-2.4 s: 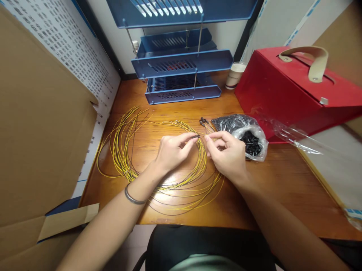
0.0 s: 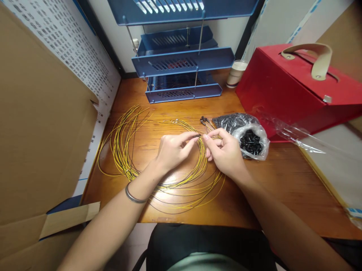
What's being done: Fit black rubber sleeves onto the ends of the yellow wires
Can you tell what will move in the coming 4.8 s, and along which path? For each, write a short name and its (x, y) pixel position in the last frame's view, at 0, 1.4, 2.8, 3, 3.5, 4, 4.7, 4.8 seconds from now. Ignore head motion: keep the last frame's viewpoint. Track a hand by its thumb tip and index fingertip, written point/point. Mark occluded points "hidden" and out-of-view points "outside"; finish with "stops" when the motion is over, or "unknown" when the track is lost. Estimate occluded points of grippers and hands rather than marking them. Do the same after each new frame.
left hand: (196, 140)/(197, 136) (195, 138)/(198, 135) (194, 136)/(196, 142) (189, 132)/(192, 136) (196, 139)/(199, 134) stops

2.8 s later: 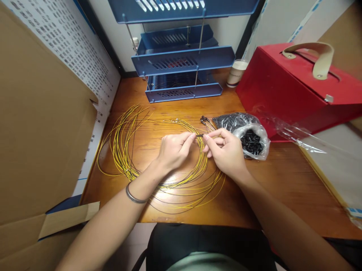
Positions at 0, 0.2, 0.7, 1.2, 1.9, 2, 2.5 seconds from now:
left hand: (194, 136)/(196, 142) (189, 131)/(192, 135) (196, 139)/(200, 134) (198, 140)/(200, 135) (196, 138)/(198, 133) stops
right hand: (203, 135)/(208, 139) (206, 133)/(211, 137) (202, 136)/(205, 137) (204, 136)/(205, 138) (205, 134)/(206, 137) (204, 136)/(205, 138) (200, 135)/(200, 143)

